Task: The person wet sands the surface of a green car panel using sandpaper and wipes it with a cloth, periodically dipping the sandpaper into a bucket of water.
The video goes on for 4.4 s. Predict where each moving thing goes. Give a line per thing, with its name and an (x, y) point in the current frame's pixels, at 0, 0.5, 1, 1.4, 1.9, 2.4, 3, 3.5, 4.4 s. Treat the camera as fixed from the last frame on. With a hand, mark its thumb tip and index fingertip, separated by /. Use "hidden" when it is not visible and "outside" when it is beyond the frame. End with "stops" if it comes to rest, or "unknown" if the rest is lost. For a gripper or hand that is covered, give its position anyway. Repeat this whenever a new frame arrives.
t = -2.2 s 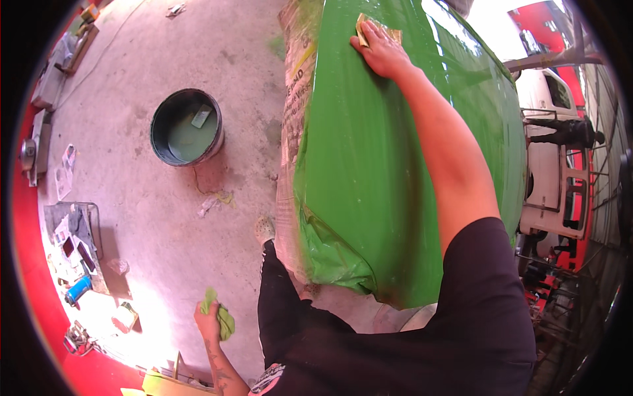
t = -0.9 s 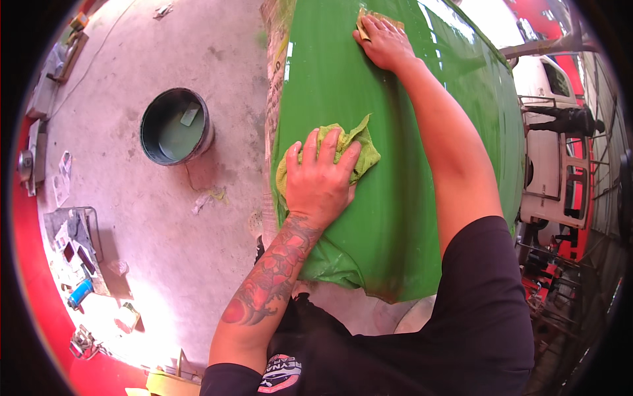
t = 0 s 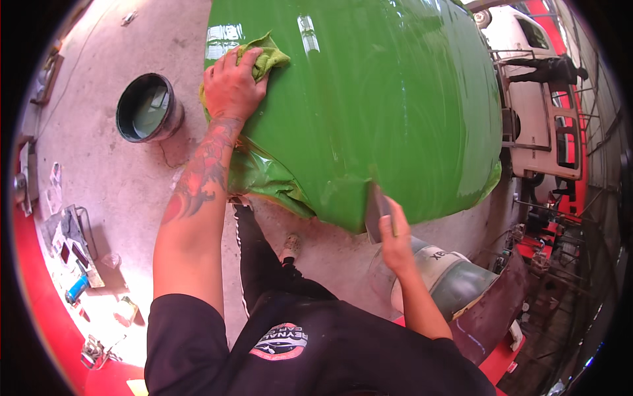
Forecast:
yellow-backed gray sandpaper sheet: (377, 211) (408, 205) (410, 194) (414, 199) (354, 202) (353, 176) (328, 41) (312, 10) (322, 64)
left hand: (265, 70)/(259, 49) (262, 68)/(256, 48) (262, 66)/(256, 47) (264, 68)/(257, 48) (264, 69)/(256, 49) (262, 71)/(255, 50) (268, 92)/(265, 61) (269, 89)/(266, 60) (269, 76)/(258, 53)
right hand: (380, 220)/(381, 198) (408, 220)/(413, 202) (412, 218)/(422, 205) (442, 203)/(435, 189) (358, 220)/(339, 201) (351, 204)/(337, 180) (336, 62)/(309, 44) (295, 20)/(293, 2) (313, 92)/(297, 66)

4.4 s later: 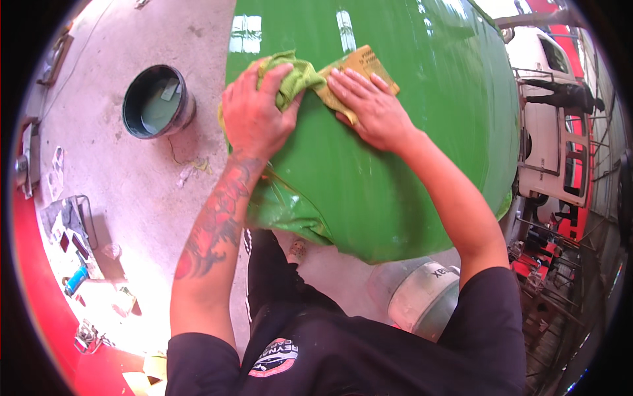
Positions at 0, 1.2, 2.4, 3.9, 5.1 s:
yellow-backed gray sandpaper sheet: (357, 83) (375, 210) (315, 173) outside outside
lime green cloth: (282, 83) (280, 76) (121, 159) hidden hidden
left hand: (299, 93)/(290, 66) (289, 89)/(282, 65) (120, 150)/(112, 142) unknown
right hand: (344, 114)/(329, 81) (367, 234)/(356, 212) (294, 208)/(289, 172) outside outside

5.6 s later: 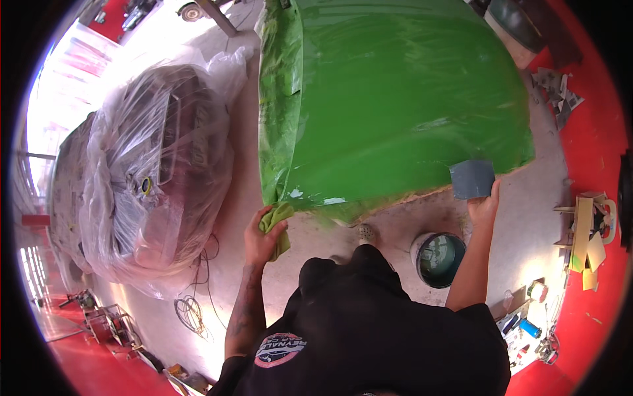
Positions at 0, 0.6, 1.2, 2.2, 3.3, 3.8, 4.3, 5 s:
yellow-backed gray sandpaper sheet: (472, 179) (402, 269) (372, 125) (324, 45) (314, 177) (295, 195) (294, 227) (336, 66)
lime green cloth: (277, 226) (357, 146) (353, 55) (334, 20) stops
left hand: (283, 224)/(272, 210) (345, 161)/(351, 144) (347, 61)/(348, 49) (327, 25)/(331, 14) stops
right hand: (498, 179)/(481, 169) (416, 280)/(417, 266) (362, 128)/(383, 119) (299, 42)/(317, 34) (315, 150)/(333, 167) (296, 172)/(313, 186) (288, 212)/(302, 230) (313, 62)/(329, 55)

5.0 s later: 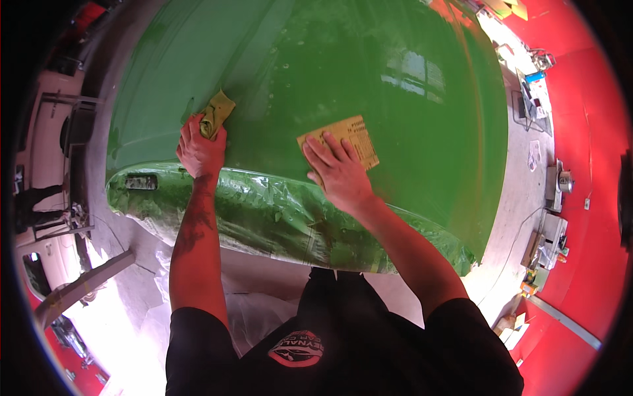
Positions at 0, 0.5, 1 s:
yellow-backed gray sandpaper sheet: (339, 148) (345, 56) (328, 31)
lime green cloth: (216, 114) (230, 111) (228, 115)
right hand: (310, 179)/(308, 149) (302, 81)/(308, 57) (296, 55)/(296, 38)

